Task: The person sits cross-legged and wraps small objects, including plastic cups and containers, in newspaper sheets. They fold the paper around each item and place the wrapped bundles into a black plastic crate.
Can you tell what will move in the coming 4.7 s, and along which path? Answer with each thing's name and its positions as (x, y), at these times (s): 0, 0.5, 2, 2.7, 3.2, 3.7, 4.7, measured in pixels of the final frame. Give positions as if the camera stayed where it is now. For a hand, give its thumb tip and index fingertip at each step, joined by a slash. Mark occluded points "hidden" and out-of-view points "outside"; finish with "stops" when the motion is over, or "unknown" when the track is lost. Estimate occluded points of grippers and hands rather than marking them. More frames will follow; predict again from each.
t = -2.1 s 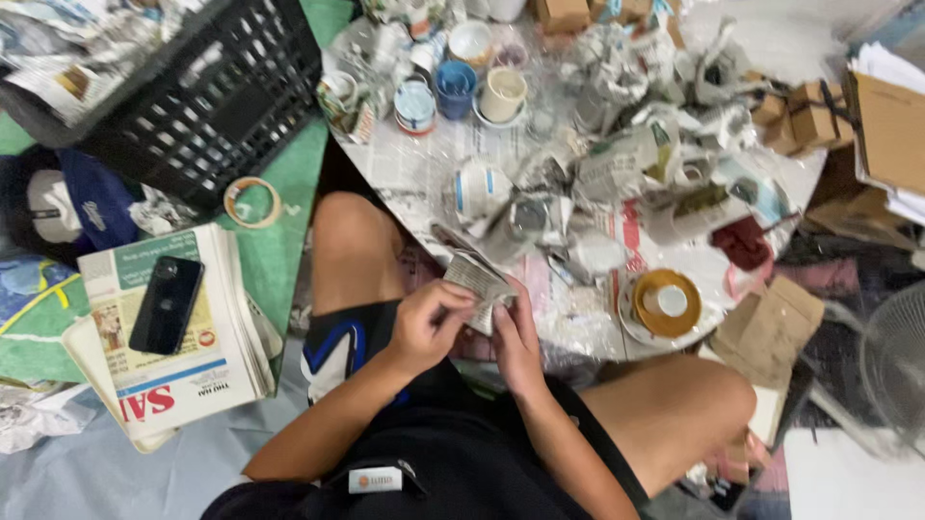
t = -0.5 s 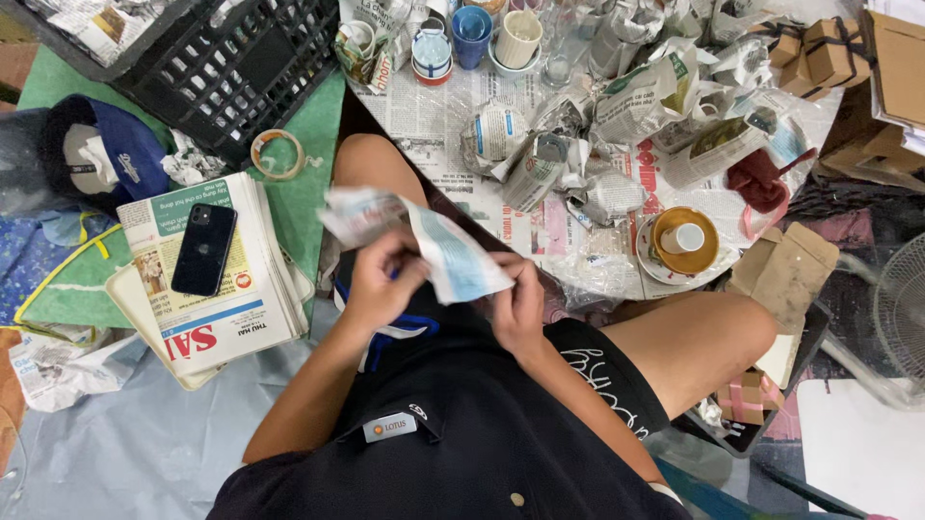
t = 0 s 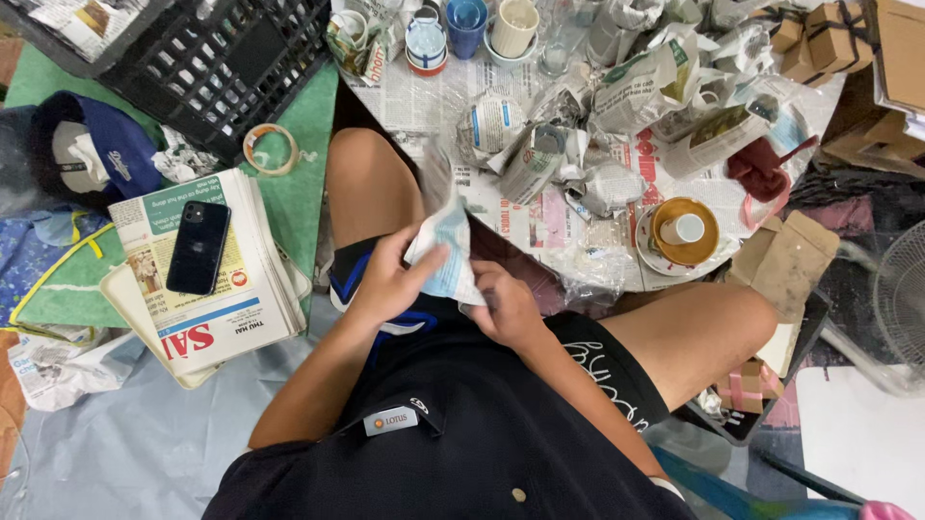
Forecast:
newspaper sheet with blue panel and red headline: (445, 238) (403, 225) (367, 224) (384, 234) (388, 240) (376, 223) (366, 265)
left hand: (439, 251)/(442, 225) (463, 281)/(450, 242) (412, 252)/(396, 204) (425, 262)/(426, 215) (426, 262)/(429, 218) (400, 273)/(404, 249) (350, 205)/(334, 157)
right hand: (474, 296)/(486, 284) (476, 293)/(483, 281) (444, 286)/(441, 285) (431, 97)/(426, 90) (442, 54)/(437, 44) unknown

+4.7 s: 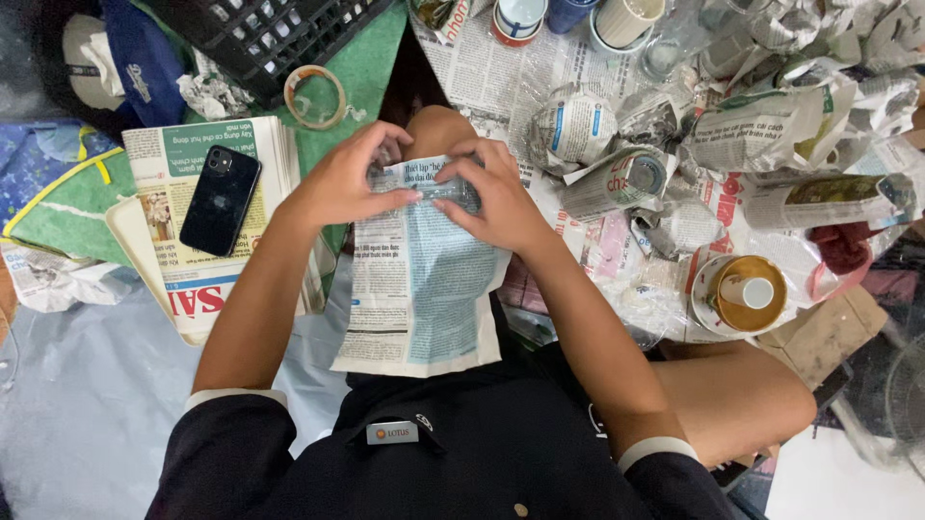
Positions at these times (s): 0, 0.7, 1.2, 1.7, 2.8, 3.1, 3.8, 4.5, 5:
newspaper sheet with blue panel and red headline: (423, 272) (418, 263) (425, 248) (428, 254) (452, 260) (454, 273) (451, 294) (464, 301) (615, 274)
left hand: (417, 199)/(407, 137) (424, 204)/(406, 187) (423, 197)/(422, 186) (421, 211)/(427, 184) (429, 247)/(440, 222) (430, 266)/(443, 248) (426, 303)/(448, 290) (438, 300)/(442, 280) (636, 255)/(633, 242)
right hand: (438, 206)/(443, 179) (461, 212)/(470, 182) (467, 215)/(472, 196) (467, 222)/(462, 187) (472, 255)/(469, 228) (476, 270)/(468, 242) (473, 303)/(464, 273) (480, 308)/(486, 287) (615, 323)/(624, 299)

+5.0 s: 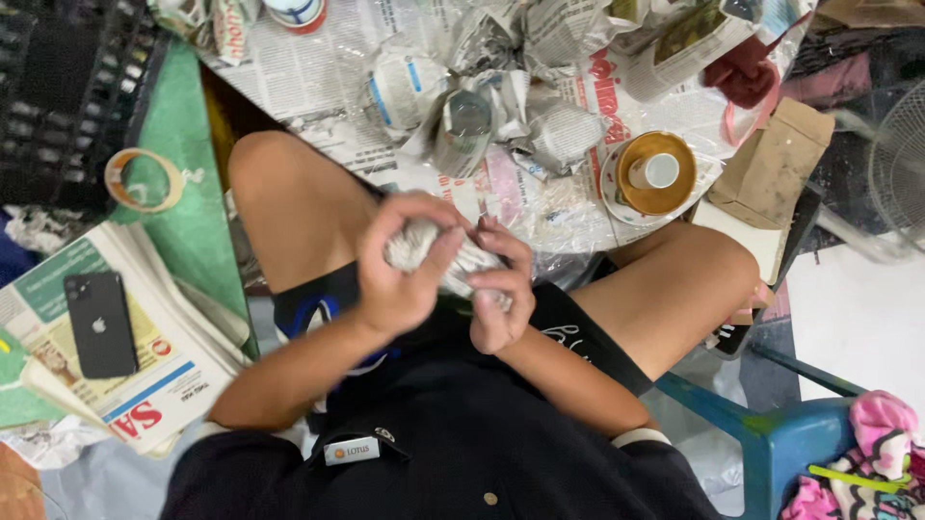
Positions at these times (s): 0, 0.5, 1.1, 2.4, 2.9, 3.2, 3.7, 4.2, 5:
newspaper sheet with blue panel and red headline: (448, 260) (505, 16) (514, 49) (464, 10) stops
white newspaper sheet with text columns: hidden hidden hidden hidden hidden hidden (359, 249) (431, 247) (422, 286)
left hand: (452, 236)/(442, 226) (502, 11)/outside (498, 65)/(522, 9) outside unknown
right hand: (485, 300)/(482, 273) (590, 235)/(619, 201) (565, 219)/(585, 198) (253, 302)/(219, 252) (292, 246)/(280, 210) (306, 244)/(293, 212) (420, 238)/(395, 213) (479, 263)/(471, 243) (448, 295)/(472, 270)

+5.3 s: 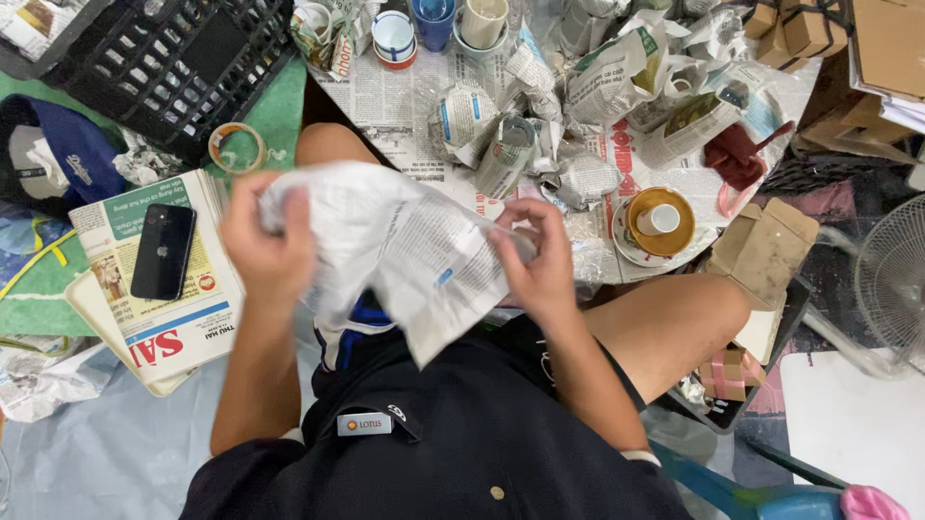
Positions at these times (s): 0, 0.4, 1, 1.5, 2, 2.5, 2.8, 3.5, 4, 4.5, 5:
white newspaper sheet with text columns: (390, 253) (346, 216) (342, 226) (336, 220) (351, 229) (355, 211) (369, 221) (385, 205) (385, 215) (348, 240) (375, 232)
white ceramic cup with blue rim: (393, 32) (393, 32) (393, 32) (386, 20) (324, 103) (352, 206) (349, 211) (355, 211) (359, 211) (348, 206) hidden
left hand: (300, 189)/(289, 183) (272, 169)/(219, 138) (419, 269)/(403, 212) (410, 258)/(400, 224) (411, 268)/(404, 253) (287, 217)/(252, 197) (281, 203)/(274, 185) (352, 256)/(352, 227) (364, 249)/(362, 236) (350, 205)/(364, 174) (359, 195)/(366, 186)
right hand: (491, 234)/(512, 205) (422, 176)/(438, 143) (376, 82)/(374, 72) (395, 64)/(384, 61) (344, 151)/(369, 137) (371, 248)/(364, 235) (366, 248)/(364, 238) (375, 251)/(370, 228) (408, 188)/(400, 186) (367, 246)/(359, 211) (419, 231)/(417, 229)

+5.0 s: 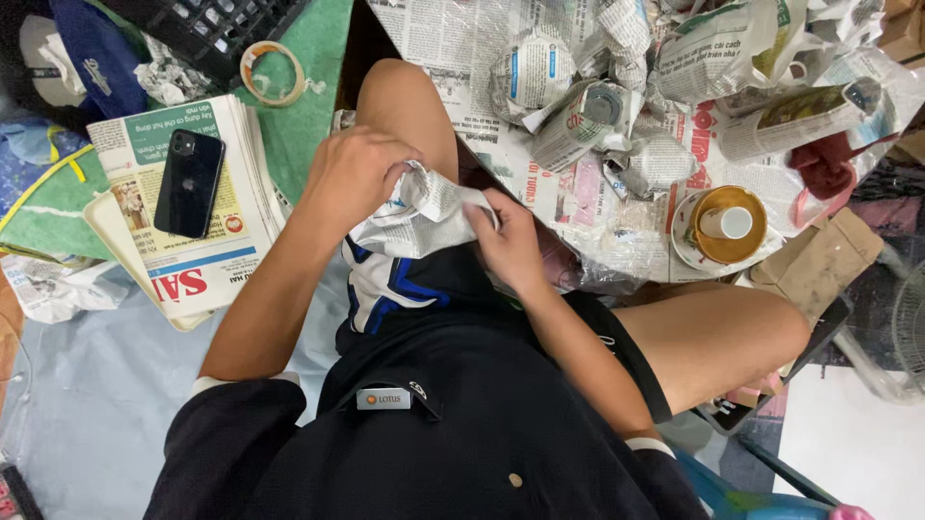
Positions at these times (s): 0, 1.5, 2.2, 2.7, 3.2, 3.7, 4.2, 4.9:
white newspaper sheet with text columns: (419, 211) (394, 189) (422, 115) (469, 32) (479, 23) stops
left hand: (406, 166)/(415, 157) (410, 234)/(410, 202) (421, 160)/(407, 145) (461, 61)/(469, 44) outside outside unknown
right hand: (464, 213)/(462, 208) (427, 239)/(403, 182) (457, 191)/(469, 139) (459, 193)/(466, 158) (438, 206)/(429, 174) (393, 172)/(383, 136) (430, 180)/(428, 146) (584, 236)/(573, 221)

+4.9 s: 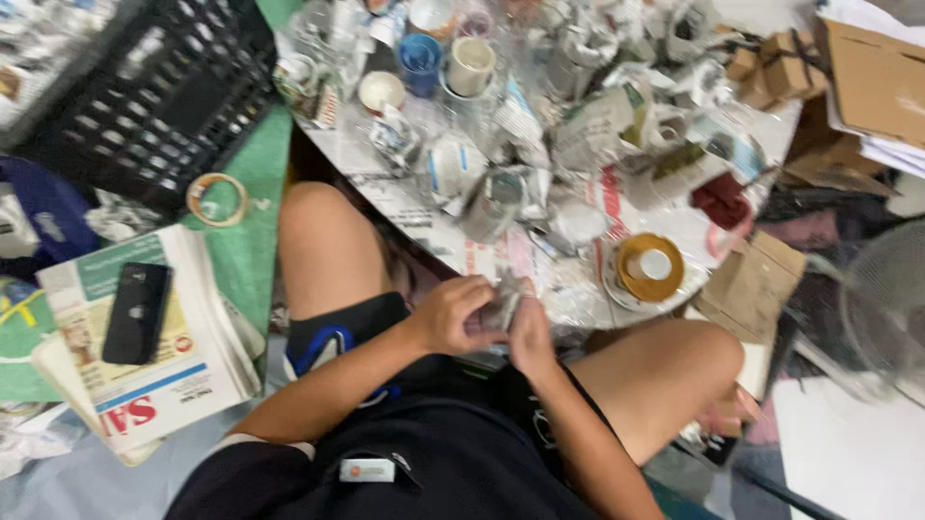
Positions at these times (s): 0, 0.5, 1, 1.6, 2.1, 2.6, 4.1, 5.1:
newspaper sheet with black-and-white photo: (502, 306) (486, 285) (485, 284) (481, 271) (487, 284) (480, 297) (458, 273) (346, 308)
left hand: (501, 330)/(495, 298) (452, 257)/(468, 254) (442, 248)/(461, 249) (444, 253)/(458, 254) (457, 286)/(457, 287) (456, 271)/(452, 283) (445, 319)/(463, 317) (354, 377)/(335, 354)
right hand: (522, 300)/(511, 287) (508, 300)/(521, 280) (506, 313)/(499, 303) (510, 303)/(518, 299) (514, 315)/(517, 318) (459, 347)/(478, 315) (451, 333)/(465, 317) (439, 257)/(448, 252)

